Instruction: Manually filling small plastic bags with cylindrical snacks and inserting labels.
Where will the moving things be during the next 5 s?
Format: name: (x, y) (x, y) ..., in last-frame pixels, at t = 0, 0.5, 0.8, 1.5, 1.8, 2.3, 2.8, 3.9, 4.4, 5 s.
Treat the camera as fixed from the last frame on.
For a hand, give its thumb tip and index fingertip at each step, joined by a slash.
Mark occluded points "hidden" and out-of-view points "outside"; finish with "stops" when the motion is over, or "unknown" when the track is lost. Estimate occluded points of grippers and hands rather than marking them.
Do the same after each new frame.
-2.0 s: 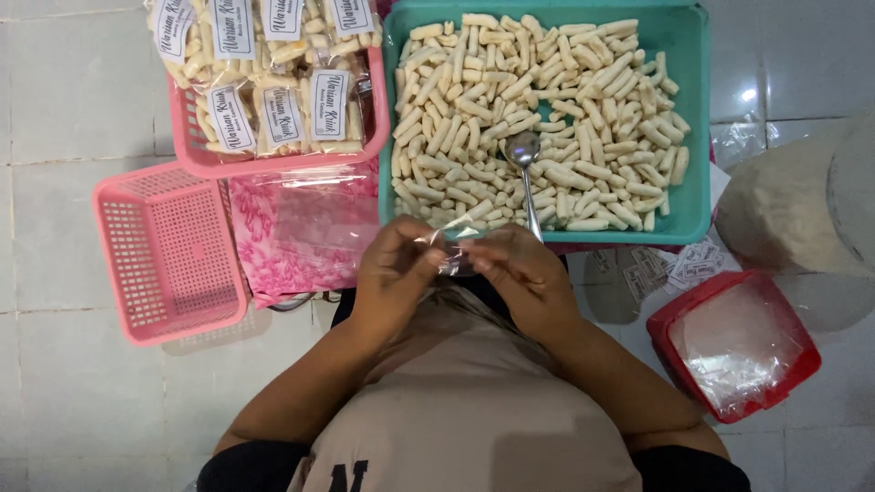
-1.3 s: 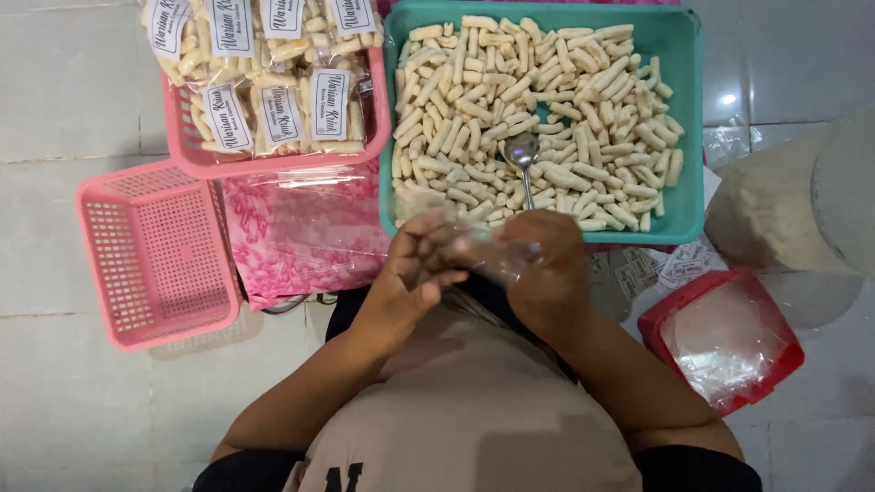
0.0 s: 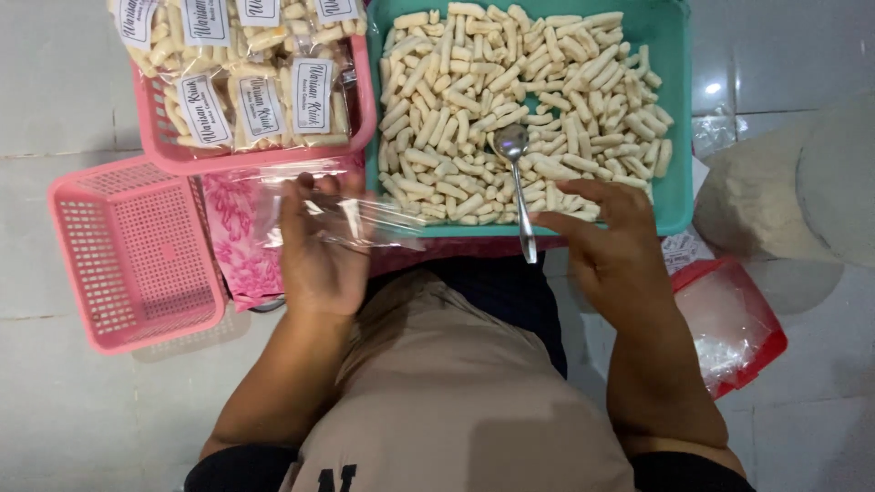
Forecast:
small clear plastic bag: (342, 223) (373, 206) (429, 180) (463, 127) (478, 123) (514, 84) (508, 96) (496, 78) (506, 84) (520, 88)
metal spoon: (518, 184) (645, 146) (737, 173) (650, 139) (695, 112) (652, 86) (603, 98) (617, 122) (719, 63) (646, 97)
left hand: (285, 187)/(306, 180) (324, 168)/(344, 159) (376, 141)/(390, 135) (400, 86)/(420, 88) (410, 84)/(429, 86) (450, 63)/(469, 73) (462, 61)/(487, 78) (437, 51)/(458, 56) (449, 53)/(477, 59) (462, 60)/(502, 58)
right hand: (566, 228)/(525, 219) (718, 196)/(683, 177) (779, 176)/(788, 150) (713, 118)/(710, 103) (772, 87)/(772, 64) (715, 96)/(724, 70) (697, 117)/(675, 103) (669, 102)/(660, 90) (839, 46)/(838, 24) (745, 129)/(749, 91)

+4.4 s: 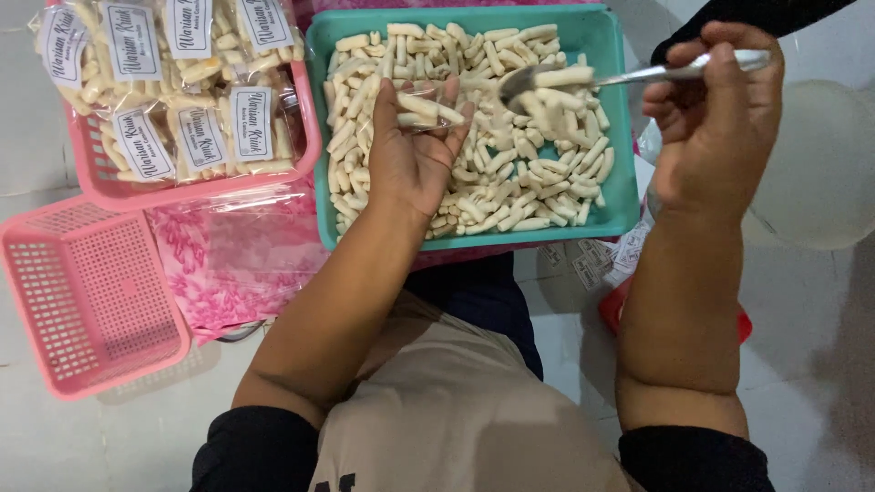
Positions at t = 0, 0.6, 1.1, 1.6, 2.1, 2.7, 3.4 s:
metal spoon: (622, 78) (550, 117) (581, 101) (590, 109) (597, 72) (615, 109) (512, 201)
left hand: (381, 85)/(410, 88) (395, 90)/(434, 85) (387, 86)/(420, 81) (378, 85)/(413, 79) (390, 90)/(422, 80) (392, 93)/(430, 82) (394, 98)/(431, 87)
right hand: (720, 57)/(717, 37) (642, 139)/(641, 105) (614, 86)/(604, 76) (645, 79)/(636, 66) (690, 65)/(691, 37) (701, 176)/(712, 135) (526, 285)/(513, 234)

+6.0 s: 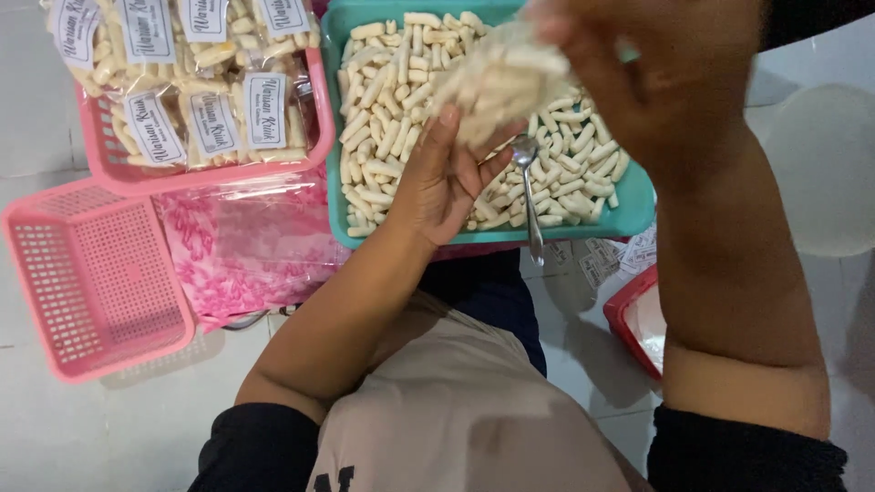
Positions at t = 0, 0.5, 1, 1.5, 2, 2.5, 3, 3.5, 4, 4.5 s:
small clear plastic bag: (503, 79) (490, 86) (500, 109) (503, 112) (513, 115) (512, 136) (508, 123) (506, 131) (496, 150) (498, 157)
left hand: (451, 114)/(485, 93) (463, 122)/(484, 98) (457, 124)/(470, 86) (458, 130)/(471, 95) (477, 166)/(481, 123) (507, 193)/(493, 132) (498, 177)/(489, 128) (502, 176)/(494, 146) (491, 165)/(486, 138) (490, 159)/(490, 158)
right hand: (518, 34)/(536, 33) (534, 62)/(563, 14) (527, 113)/(544, 77) (549, 105)/(555, 89) (568, 105)/(589, 44) (521, 164)/(528, 89) (505, 175)/(511, 121) (508, 159)/(514, 121) (519, 143)/(512, 124) (500, 155)/(511, 136)

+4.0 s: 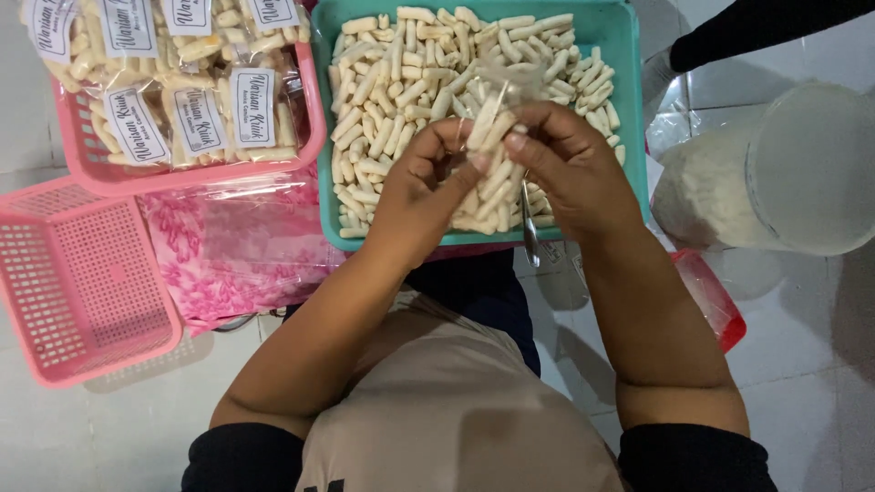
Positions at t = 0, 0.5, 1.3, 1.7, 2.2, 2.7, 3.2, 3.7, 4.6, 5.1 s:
small clear plastic bag: (492, 148) (495, 154) (496, 191) (494, 183) (501, 181) (439, 124) (476, 167) (404, 135) (415, 135) (431, 139)
left hand: (487, 163)/(483, 135) (486, 156)/(486, 155) (484, 166)/(483, 180) (488, 166)/(487, 169) (504, 218)/(498, 204) (463, 185)/(448, 140) (459, 211)/(463, 172) (440, 204)/(434, 181) (441, 195)/(439, 159) (387, 196)/(394, 109)
right hand: (515, 141)/(509, 122) (497, 152)/(508, 133) (517, 104)/(519, 111) (510, 129)/(513, 118) (520, 133)/(529, 85) (464, 117)/outside (518, 184)/(547, 169) (670, 206)/(678, 196) (727, 160)/(735, 153) (666, 179)/(660, 168)

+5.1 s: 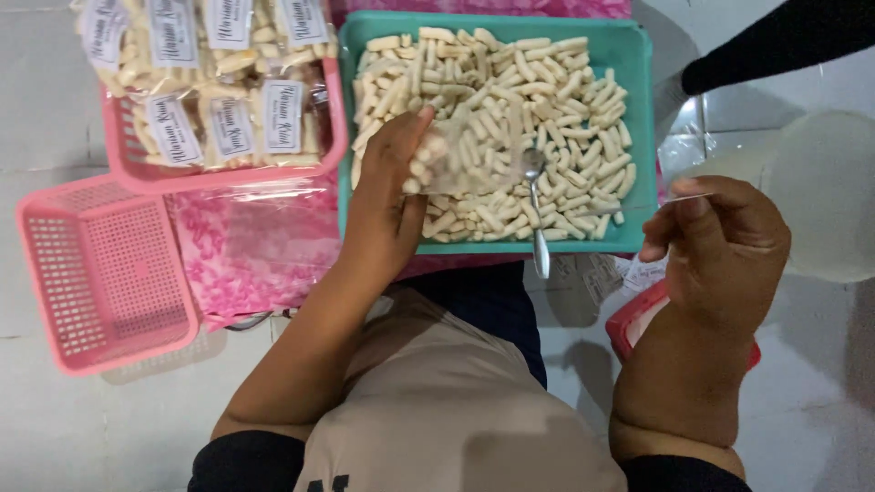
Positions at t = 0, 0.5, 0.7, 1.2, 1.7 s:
small clear plastic bag: (465, 146) (458, 159) (442, 149) (452, 152) (463, 164)
white printed paper label: (663, 204) (604, 197) (598, 163) (531, 65) (491, 152)
left hand: (417, 199)/(433, 115) (402, 201)/(411, 121) (432, 200)/(436, 162) (441, 214)/(456, 164) (443, 227)/(465, 184)
right hand: (694, 199)/(688, 187) (656, 204)/(681, 172) (654, 159)/(696, 117) (578, 41)/(580, 19) (523, 111)/(502, 100)

